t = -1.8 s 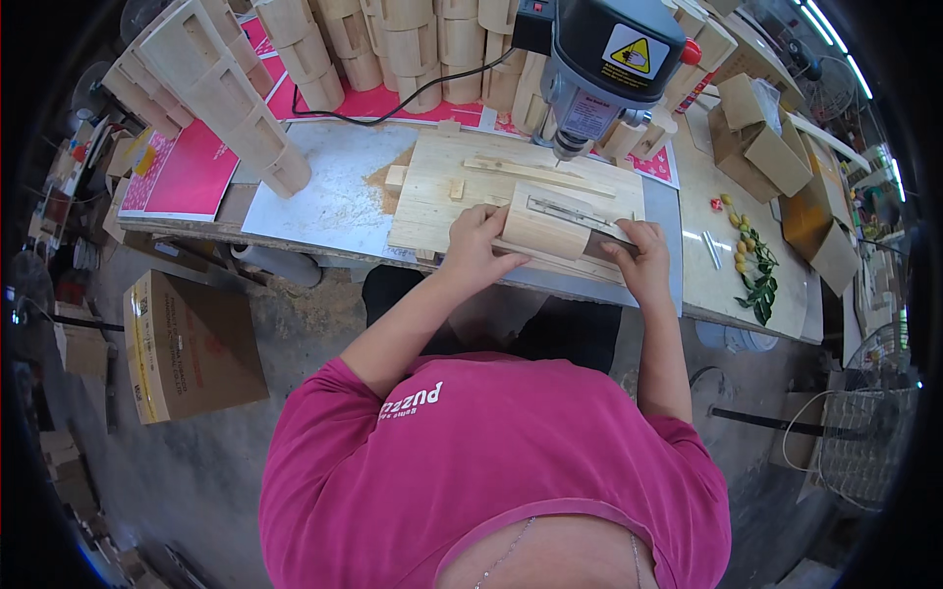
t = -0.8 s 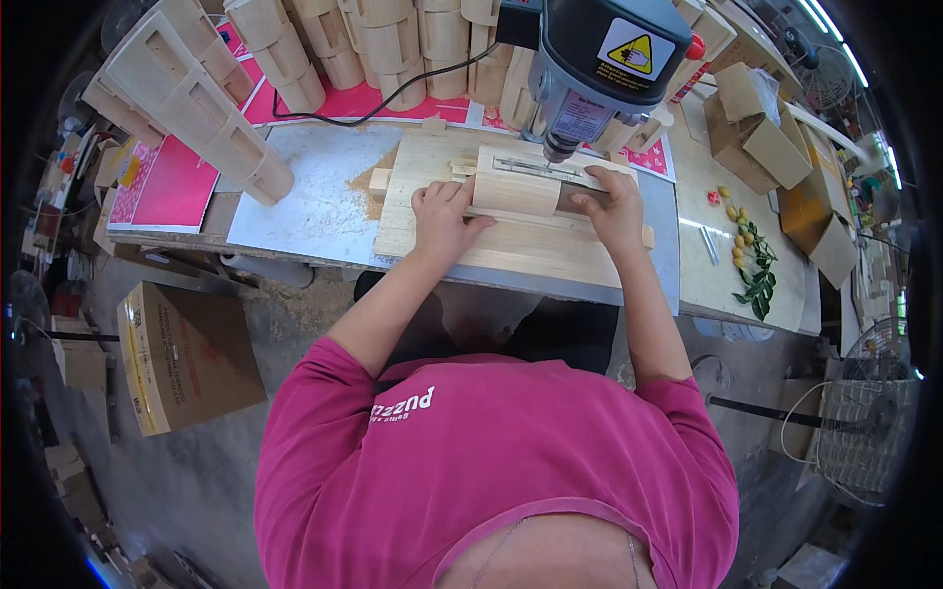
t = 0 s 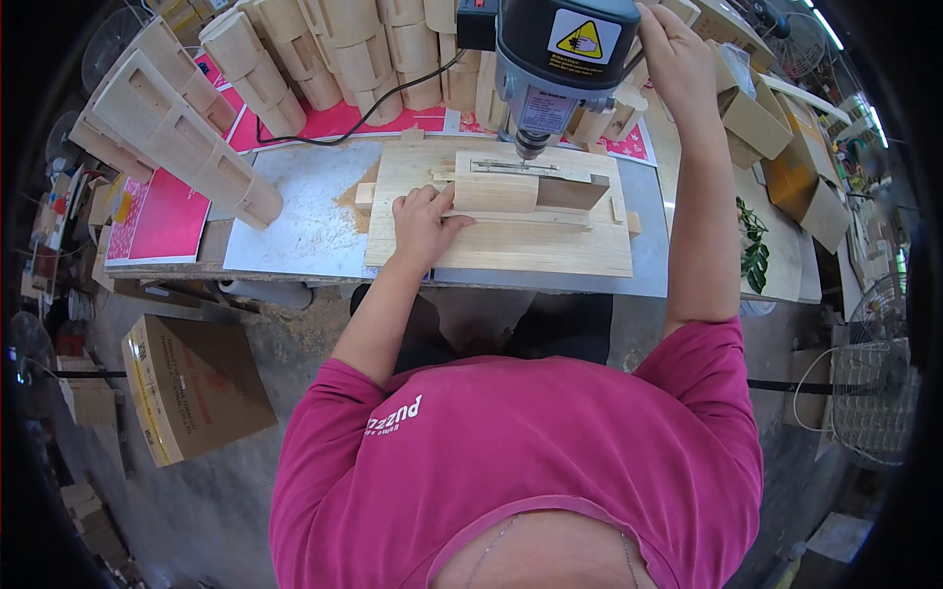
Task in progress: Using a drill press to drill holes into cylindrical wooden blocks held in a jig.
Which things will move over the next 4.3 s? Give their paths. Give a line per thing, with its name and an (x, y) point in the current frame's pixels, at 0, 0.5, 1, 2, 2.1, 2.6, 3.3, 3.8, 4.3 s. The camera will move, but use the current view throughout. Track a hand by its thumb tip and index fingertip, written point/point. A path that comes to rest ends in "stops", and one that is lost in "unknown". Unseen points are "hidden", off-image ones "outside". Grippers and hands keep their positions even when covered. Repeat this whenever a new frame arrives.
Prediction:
slotted cylindrical wooden block: (495, 184) (499, 185) (496, 186) (508, 191) (517, 189) (526, 181) (528, 190) (347, 265) (389, 253)
wooden jig with metal guide: (542, 194) (546, 197) (540, 195) (534, 206) (535, 205) (579, 197) (588, 201) (554, 292) (533, 307)
drill press lever with red knob: (637, 56) (617, 139) (620, 138) (606, 144) (607, 151) (656, 60) (647, 31) stops
left hand: (469, 222)/(456, 187) (469, 220)/(460, 189) (466, 224)/(456, 188) (488, 224)/(475, 202) (487, 223)/(477, 198) (498, 222)/(479, 205) (515, 220)/(503, 190) (353, 235)/(351, 239) (361, 215)/(373, 222)
right hand: (643, 11)/(643, 31) (613, 168)/(610, 159) (615, 151)/(616, 158) (594, 166)/(596, 170) (579, 181)/(584, 177) (643, 55)/(643, 57) (596, 195)/(593, 174) (582, 268)/(584, 269) (584, 295)/(588, 276)

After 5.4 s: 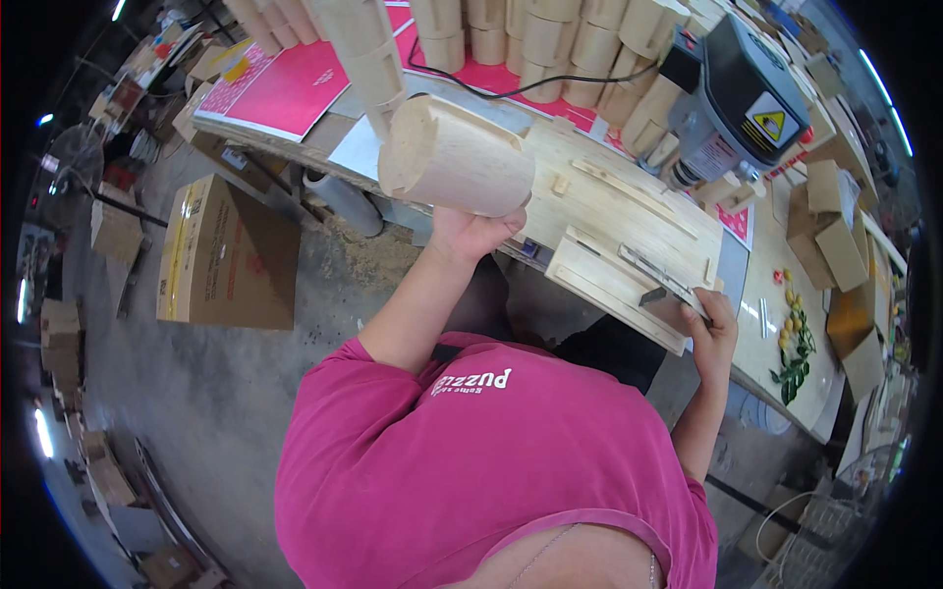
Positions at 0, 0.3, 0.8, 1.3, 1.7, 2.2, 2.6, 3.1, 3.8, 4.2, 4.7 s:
slotted cylindrical wooden block: (457, 158) (459, 142) (397, 208) (457, 176) (444, 112) (439, 104) stops
wooden jig with metal guide: (626, 290) (621, 287) (619, 288) (616, 289) (622, 295) (634, 292) (642, 260) (650, 257) stops
slotted cylindrical wooden block: (746, 194) (746, 194) (746, 194) (746, 194) (746, 194) (746, 194) (746, 194) (746, 194) (745, 228) (792, 322) (650, 261)
left hand: (468, 148)/(502, 151) (449, 144)/(483, 143) (378, 156)/(418, 143) (444, 169)/(430, 160) (452, 125)/(439, 106) (450, 105)/(435, 82) (563, 224)/(564, 193) (570, 258)/(577, 234) (569, 257)/(578, 237) (590, 258)/(593, 222) (634, 287)/(611, 207)
right hand: (686, 308)/(695, 293) (676, 304)/(686, 289) (672, 308)/(681, 291) (672, 310)/(682, 291) (675, 318)/(685, 300) (684, 317)/(694, 300) (679, 280)/(691, 265) (739, 208)/(742, 202) (744, 233)/(774, 222) (794, 349)/(794, 329) (657, 304)/(684, 255)

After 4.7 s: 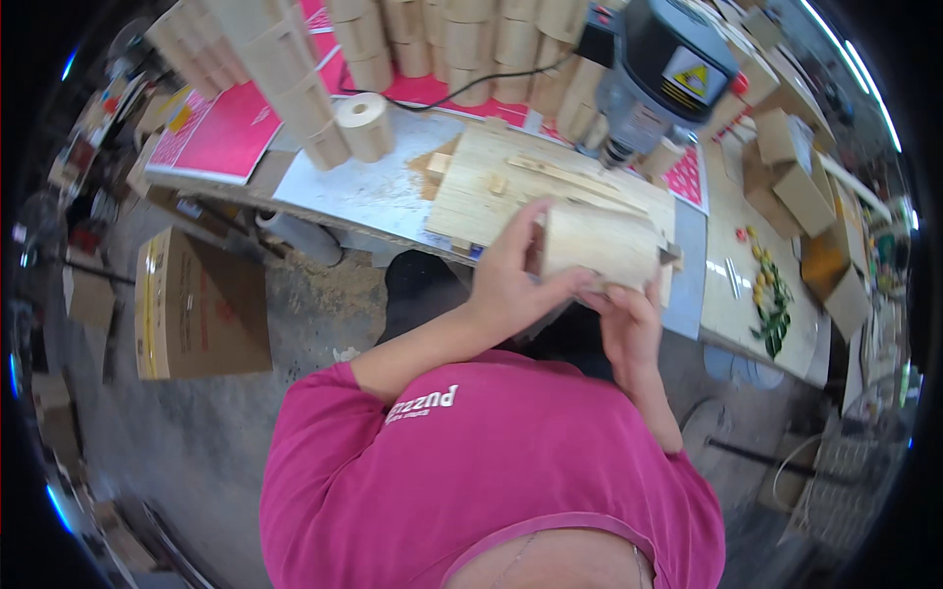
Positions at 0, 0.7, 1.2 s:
wooden jig with metal guide: (663, 272) (597, 248) (595, 250)
slotted cylindrical wooden block: (598, 247) (512, 222) (548, 231)
left hand: (583, 277)/(549, 201) (497, 189)/(472, 170) (519, 188)/(521, 184)
right hand: (612, 289)/(635, 236) (637, 251)/(645, 231) (635, 254)/(642, 235)

